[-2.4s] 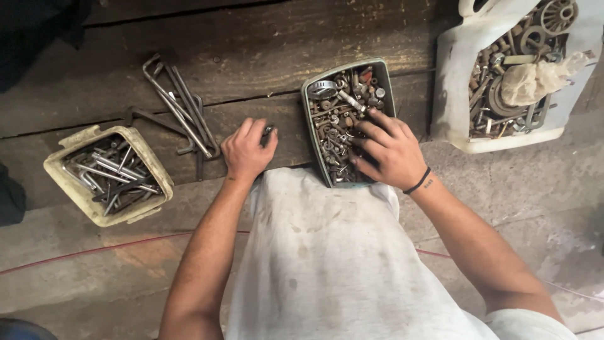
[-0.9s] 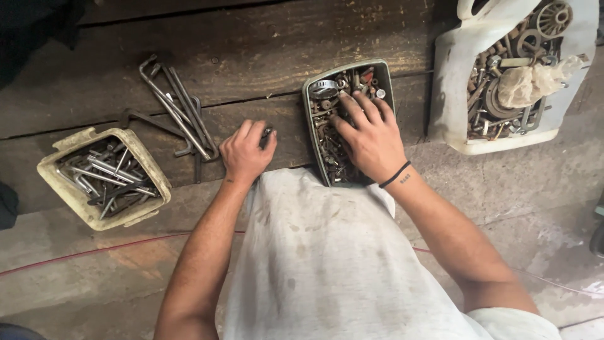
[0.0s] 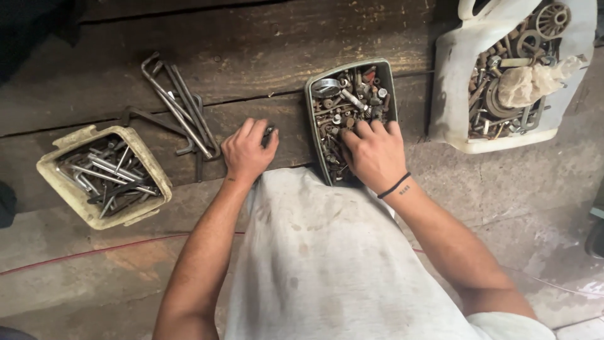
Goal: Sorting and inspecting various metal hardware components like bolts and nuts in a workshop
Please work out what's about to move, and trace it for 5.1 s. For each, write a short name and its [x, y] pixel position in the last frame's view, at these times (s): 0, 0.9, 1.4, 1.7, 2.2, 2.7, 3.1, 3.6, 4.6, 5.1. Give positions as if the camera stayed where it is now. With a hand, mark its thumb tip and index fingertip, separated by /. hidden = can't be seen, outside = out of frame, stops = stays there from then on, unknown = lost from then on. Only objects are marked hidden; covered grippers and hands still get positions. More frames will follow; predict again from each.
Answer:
small steel bolt: [270, 130] [268, 131] [268, 130] [269, 131] [270, 132] [260, 156] [249, 164] [245, 160] [300, 150] hidden
left hand: [275, 133]/[268, 126] [277, 133]/[267, 126] [276, 134]/[267, 127] [276, 134]/[266, 128] [277, 135]/[270, 126] [269, 163]/[267, 152] [254, 171]/[253, 159] [249, 167]/[252, 156] [306, 156]/[313, 152] [337, 128]/[337, 129]
right hand: [345, 148]/[347, 138] [340, 142]/[351, 135] [337, 154]/[353, 143] [337, 144]/[351, 142] [338, 141]/[345, 138] [336, 138]/[344, 136] [336, 142]/[340, 135] [342, 137]/[343, 135] [338, 146]/[341, 138] [343, 167]/[348, 159]

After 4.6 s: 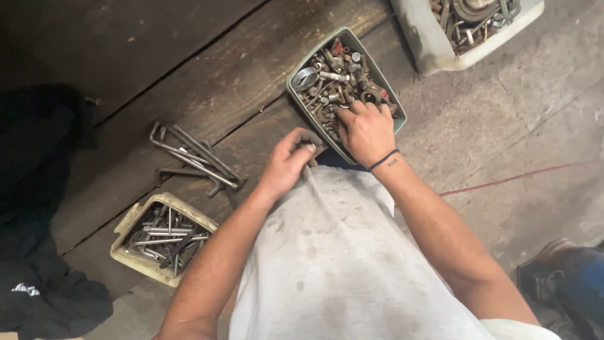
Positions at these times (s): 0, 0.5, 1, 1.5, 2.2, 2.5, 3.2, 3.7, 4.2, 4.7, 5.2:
small steel bolt: [308, 144] hidden hidden hidden hidden hidden [383, 116] [361, 142] [360, 147] [366, 150] [377, 157]
left hand: [315, 147]/[320, 141] [332, 110]/[332, 111] [328, 128]/[330, 132] [331, 113]/[333, 117] [333, 109]/[330, 115] [332, 111]/[329, 116] [390, 117]/[386, 110] [353, 147]/[358, 135] [358, 159]/[351, 141] [367, 156]/[363, 149] [370, 163]/[380, 162]
right hand: [340, 126]/[339, 117] [353, 141]/[355, 132] [379, 103]/[376, 96] [367, 95]/[364, 89] [405, 88]/[400, 86] [413, 92]/[406, 89] [404, 106]/[399, 100] [379, 120]/[376, 118] [372, 138]/[373, 135] [372, 145]/[373, 143] [387, 157]/[385, 161]

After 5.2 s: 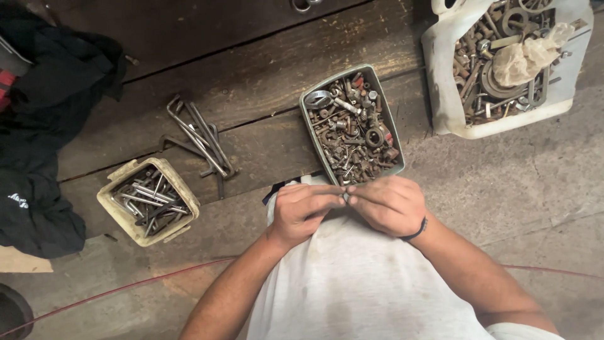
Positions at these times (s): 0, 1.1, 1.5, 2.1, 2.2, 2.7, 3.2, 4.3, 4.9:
small steel bolt: [343, 196] [277, 161] stops
left hand: [336, 199]/[345, 202] [278, 166]/[273, 159] [280, 166]/[275, 158] stops
right hand: [351, 199]/[348, 202] [353, 156]/[355, 141] [351, 158]/[350, 147] [341, 168]/[342, 153] [344, 164]/[354, 160] [335, 185]/[337, 160] [337, 150]/[333, 125] [329, 139]/[338, 126] [337, 135]/[341, 126]

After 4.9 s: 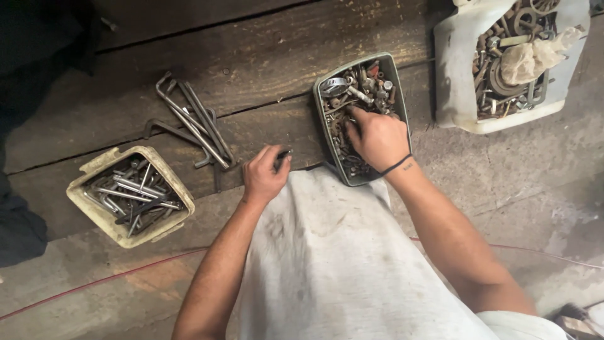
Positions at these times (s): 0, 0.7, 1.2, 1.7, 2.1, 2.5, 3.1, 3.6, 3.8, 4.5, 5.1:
small steel bolt: [286, 153] [285, 169] [255, 173] [249, 184] [303, 205] [361, 209] [389, 239] [388, 232] [390, 234] [385, 217] [384, 219]
small steel nut: hidden hidden hidden [325, 134] [318, 209] [371, 210] [395, 238] [391, 229] [395, 232] [391, 218] [391, 220]
left hand: [289, 158]/[285, 150] [284, 174]/[285, 162] [252, 179]/[256, 168] [247, 190]/[248, 178] [301, 210]/[302, 198] [353, 210]/[353, 201] [386, 241]/[383, 231] [383, 237]/[385, 232] [386, 236]/[385, 230] [382, 221]/[378, 215] [379, 223]/[375, 218]
right hand: [349, 126]/[352, 116] [338, 120]/[343, 121] [339, 110]/[344, 110] [325, 137]/[326, 140] [319, 203]/[317, 201] [374, 213]/[372, 206] [400, 244]/[396, 230] [396, 232]/[388, 224] [398, 232]/[389, 228] [401, 222]/[395, 212] [397, 223]/[393, 215]

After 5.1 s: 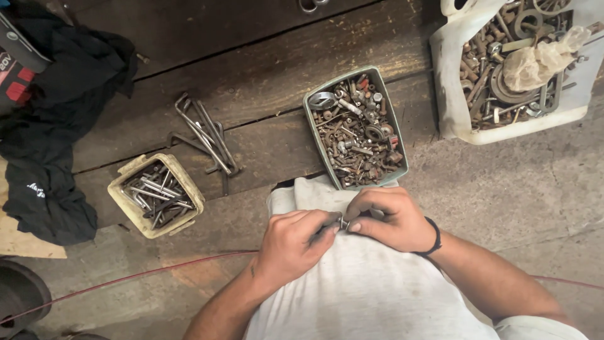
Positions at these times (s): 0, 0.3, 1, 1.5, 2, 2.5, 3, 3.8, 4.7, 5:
small steel bolt: [340, 223] [351, 222] [383, 213] [333, 182] [298, 159] [294, 162] [301, 151] [330, 186] [320, 192] [321, 195]
small steel nut: [345, 224] [357, 221] [389, 213] hidden hidden hidden hidden hidden hidden hidden
shiny flange nut: hidden hidden hidden hidden [347, 144] [345, 144] [342, 143] [334, 189] [325, 194] [326, 198]
left hand: [335, 227]/[333, 222] [345, 229]/[342, 224] [385, 220]/[381, 213] [313, 190]/[322, 180] [304, 171]/[309, 161] [303, 167]/[299, 166] [309, 154]/[316, 153] [331, 193]/[332, 187] [319, 196]/[318, 193] [320, 200]/[320, 196]
right hand: [349, 227]/[351, 220] [363, 219]/[360, 219] [393, 212]/[391, 209] [384, 167]/[394, 165] [369, 167]/[377, 163] [349, 155]/[353, 148] [350, 150]/[352, 146] [342, 186]/[340, 186] [326, 199]/[328, 191] [329, 199]/[327, 198]

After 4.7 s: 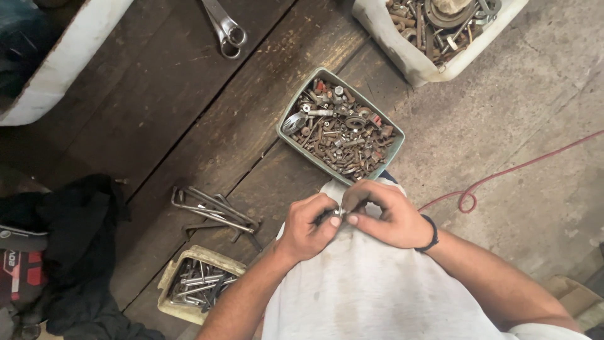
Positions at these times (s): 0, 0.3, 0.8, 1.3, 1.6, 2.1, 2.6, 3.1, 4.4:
small steel bolt: [338, 212] [340, 214] [342, 212] [342, 210] [342, 209] [344, 209] [344, 206] [328, 178] [277, 170]
shiny flange nut: [343, 212] [346, 213] [349, 211] [351, 208] [351, 207] [351, 205] [352, 206] [357, 191] hidden
small flat washer: hidden hidden hidden [340, 210] [339, 210] [338, 209] hidden hidden [294, 169]
left hand: [340, 217]/[337, 213] [342, 220]/[340, 214] [340, 217]/[339, 214] [339, 215]/[340, 213] [337, 215]/[339, 213] [333, 212]/[336, 211] [339, 208]/[342, 205] [329, 184]/[331, 174] [277, 175]/[275, 169]
right hand: [346, 217]/[344, 208] [350, 214]/[347, 213] [349, 217]/[348, 203] [354, 206]/[350, 206] [350, 209]/[346, 205] [347, 219]/[342, 193] [343, 213]/[337, 198] [351, 198]/[348, 182] [329, 180]/[330, 167]

